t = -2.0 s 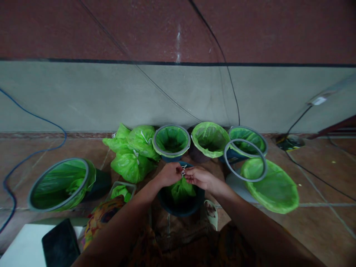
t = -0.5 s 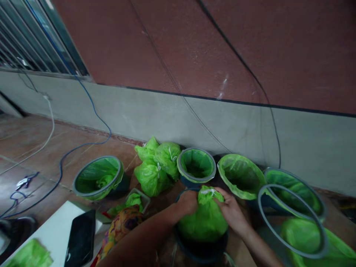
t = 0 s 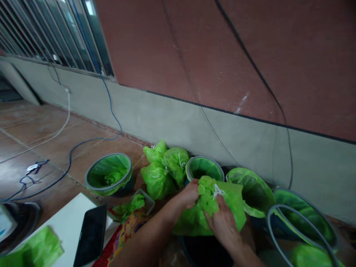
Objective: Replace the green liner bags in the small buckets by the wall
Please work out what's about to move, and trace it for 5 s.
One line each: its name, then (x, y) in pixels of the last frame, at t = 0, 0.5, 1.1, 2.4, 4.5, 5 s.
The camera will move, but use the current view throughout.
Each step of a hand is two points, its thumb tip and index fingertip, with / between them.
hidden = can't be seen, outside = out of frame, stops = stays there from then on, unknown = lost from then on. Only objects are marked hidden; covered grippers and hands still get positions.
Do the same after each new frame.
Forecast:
tied full green bag: (210, 209) (158, 151) (163, 152) (159, 154) (141, 159) (141, 159)
right hand: (207, 211)/(204, 193) (174, 144)/(169, 141) (171, 164)/(171, 158) (173, 167)/(169, 167) (132, 213)/(127, 215) (142, 188)/(142, 188)

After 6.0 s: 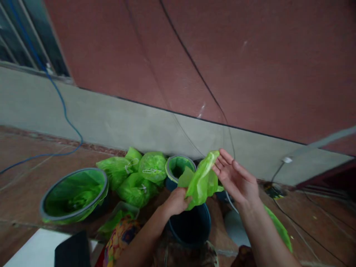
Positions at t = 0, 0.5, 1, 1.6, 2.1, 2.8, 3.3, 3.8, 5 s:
empty green liner bag: (201, 180) (213, 232) (217, 215) (234, 223) (216, 226) (230, 228) (205, 240) (208, 243) (228, 229)
left hand: (194, 199)/(194, 202) (223, 218)/(217, 217) (190, 196)/(189, 195) (236, 213)/(224, 196) (191, 203)/(186, 196) (196, 214)/(192, 207) (198, 207)/(193, 211) (213, 214)/(207, 218) (182, 237)/(189, 234)
right hand: (231, 158)/(221, 151) (233, 218)/(227, 218) (262, 214)/(250, 216) (253, 227)/(245, 225) (272, 223)/(265, 220) (291, 222)/(293, 221) unknown

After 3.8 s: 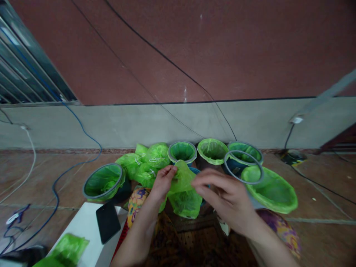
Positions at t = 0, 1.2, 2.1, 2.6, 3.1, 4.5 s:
empty green liner bag: (182, 190) (201, 181) (199, 157) (185, 182) (183, 205) (145, 228)
left hand: (179, 168)/(179, 173) (167, 191)/(173, 189) (154, 177)/(155, 181) (132, 171)/(136, 171) (177, 184)/(182, 189) (109, 223)/(108, 226)
right hand: (199, 190)/(191, 185) (240, 138)/(242, 141) (237, 188)/(241, 196) (183, 241)/(179, 242) (136, 257)/(138, 263) (182, 198)/(183, 194)

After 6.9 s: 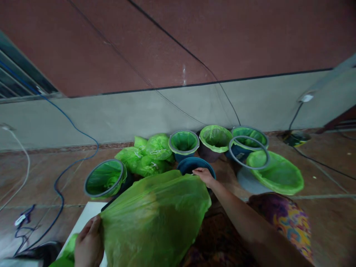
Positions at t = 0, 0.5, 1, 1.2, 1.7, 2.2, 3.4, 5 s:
empty green liner bag: (155, 217) (156, 218) (134, 227) (129, 229) (143, 211) (187, 159) (165, 196) (226, 163)
left hand: (101, 216)/(101, 217) (104, 212)/(113, 213) (85, 240)/(80, 224) (73, 252)/(68, 236) (96, 212)/(87, 196) unknown
right hand: (192, 170)/(193, 174) (182, 184)/(184, 185) (175, 201)/(176, 200) (166, 196)/(165, 196) (185, 161)/(184, 150) (232, 146)/(225, 135) (218, 165)/(217, 164) (234, 160)/(218, 163)

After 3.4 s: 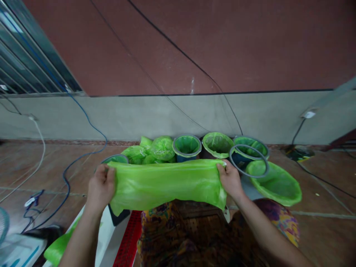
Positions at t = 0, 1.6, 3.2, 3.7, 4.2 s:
empty green liner bag: (167, 185) (222, 161) (195, 170) (197, 175) (198, 175)
left hand: (116, 170)/(112, 172) (198, 170)/(194, 143) (188, 177)/(188, 177) (194, 181)/(195, 181) (194, 168)/(198, 168)
right hand: (216, 164)/(215, 164) (229, 160)/(215, 161) unknown

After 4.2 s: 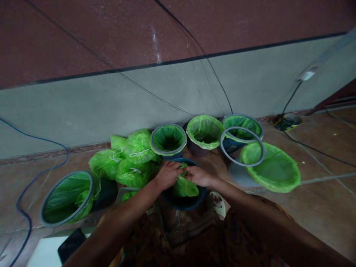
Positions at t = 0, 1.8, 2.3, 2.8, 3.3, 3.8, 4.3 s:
left hand: (177, 176)/(183, 175) (161, 169)/(162, 168) (171, 168)/(172, 170) (165, 169)/(166, 168) (168, 171)/(170, 171) (167, 172)/(167, 168) (174, 165)/(174, 166)
right hand: (186, 178)/(181, 176) (205, 171)/(205, 170) (189, 163)/(190, 167) (201, 171)/(199, 164) (195, 167)/(195, 168) unknown

